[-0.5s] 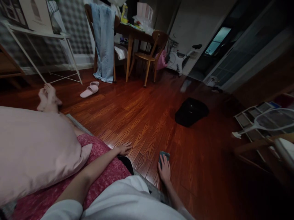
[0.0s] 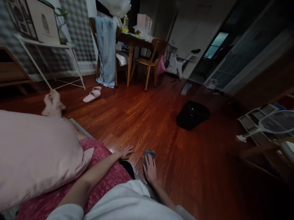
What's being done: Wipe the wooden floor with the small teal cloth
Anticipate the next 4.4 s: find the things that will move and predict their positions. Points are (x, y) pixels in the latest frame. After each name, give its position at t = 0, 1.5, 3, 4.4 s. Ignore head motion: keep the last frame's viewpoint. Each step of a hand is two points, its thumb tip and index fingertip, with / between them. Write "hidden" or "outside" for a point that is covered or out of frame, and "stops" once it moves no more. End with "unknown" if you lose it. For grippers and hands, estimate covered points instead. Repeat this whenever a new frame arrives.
small teal cloth: (149, 158) (171, 159) (147, 160) (160, 155)
right hand: (145, 164)/(146, 156) (163, 158)/(167, 154) (145, 170)/(143, 161) (152, 158)/(155, 152)

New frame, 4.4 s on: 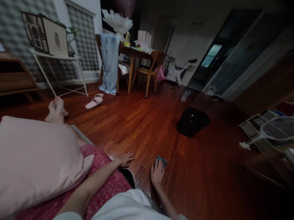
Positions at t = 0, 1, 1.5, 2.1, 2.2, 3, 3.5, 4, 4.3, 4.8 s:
small teal cloth: (161, 163) (148, 162) (168, 166) (144, 162) (147, 162) (143, 163) (168, 162) (145, 164) (156, 155) (163, 171)
right hand: (153, 166)/(156, 159) (143, 169)/(144, 160) (161, 170)/(163, 163) (140, 169)/(139, 161) (145, 170)/(143, 161) (138, 170)/(139, 161) (160, 164)/(163, 159) (138, 170)/(141, 161) (151, 161)/(152, 154) (155, 175)/(159, 168)

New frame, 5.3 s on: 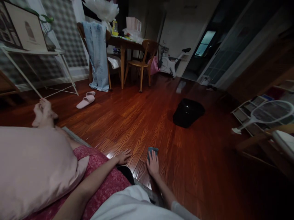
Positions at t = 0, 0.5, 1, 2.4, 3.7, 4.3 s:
small teal cloth: (153, 153) (189, 164) (150, 141) (133, 141) (123, 139) (141, 151)
left hand: (126, 164)/(132, 155) (126, 164)/(132, 155) (126, 164)/(131, 155) (135, 144)/(136, 136) (128, 144)/(128, 137) (143, 163)/(146, 152)
right hand: (148, 159)/(149, 152) (180, 162)/(185, 159) (144, 145)/(146, 140) (161, 156)/(162, 150) stops

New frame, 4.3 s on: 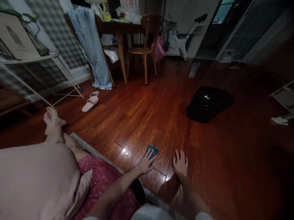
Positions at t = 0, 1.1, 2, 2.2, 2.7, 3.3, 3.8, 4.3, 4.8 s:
small teal cloth: (151, 154) (141, 147) (140, 146) (133, 145) (151, 156) (131, 145) (143, 148) (128, 144) (143, 148)
left hand: (154, 167)/(157, 155) (145, 159)/(146, 147) (143, 156)/(145, 146) (139, 153)/(138, 143) (151, 170)/(156, 158) (138, 153)/(136, 143) (145, 159)/(147, 148) (134, 151)/(132, 142) (145, 160)/(147, 148)

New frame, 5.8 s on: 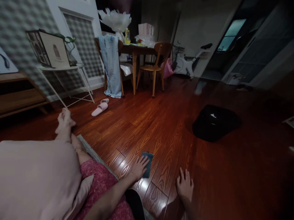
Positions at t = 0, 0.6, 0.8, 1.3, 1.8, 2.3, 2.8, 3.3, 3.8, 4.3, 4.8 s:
small teal cloth: (146, 164) (137, 157) (151, 170) (134, 153) (143, 163) (132, 149) (146, 164) (120, 152) (150, 166) (127, 156) (127, 152)
left hand: (146, 170)/(149, 161) (141, 167)/(139, 155) (153, 187)/(153, 167) (137, 162)/(139, 151) (143, 174)/(148, 167) (132, 158)/(138, 152) (145, 177)/(149, 167) (124, 159)/(125, 148) (146, 179)/(153, 168) (130, 164)/(133, 155) (129, 161)/(132, 151)

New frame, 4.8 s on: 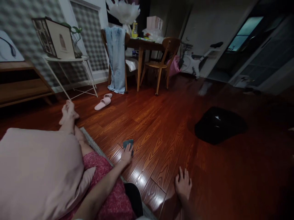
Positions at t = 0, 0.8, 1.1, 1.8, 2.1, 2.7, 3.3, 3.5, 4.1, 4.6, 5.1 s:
small teal cloth: (128, 147) (135, 152) (119, 147) (142, 148) (113, 132) (149, 126) (175, 158) (158, 145) (115, 138) (150, 161) (138, 148)
left hand: (129, 156)/(133, 147) (134, 162)/(139, 152) (123, 153)/(123, 144) (137, 157)/(145, 149) (119, 136)/(117, 130) (154, 132)/(151, 126) (169, 168)/(177, 161) (154, 153)/(160, 146) (120, 141)/(117, 135) (150, 172)/(152, 158) (139, 157)/(141, 148)

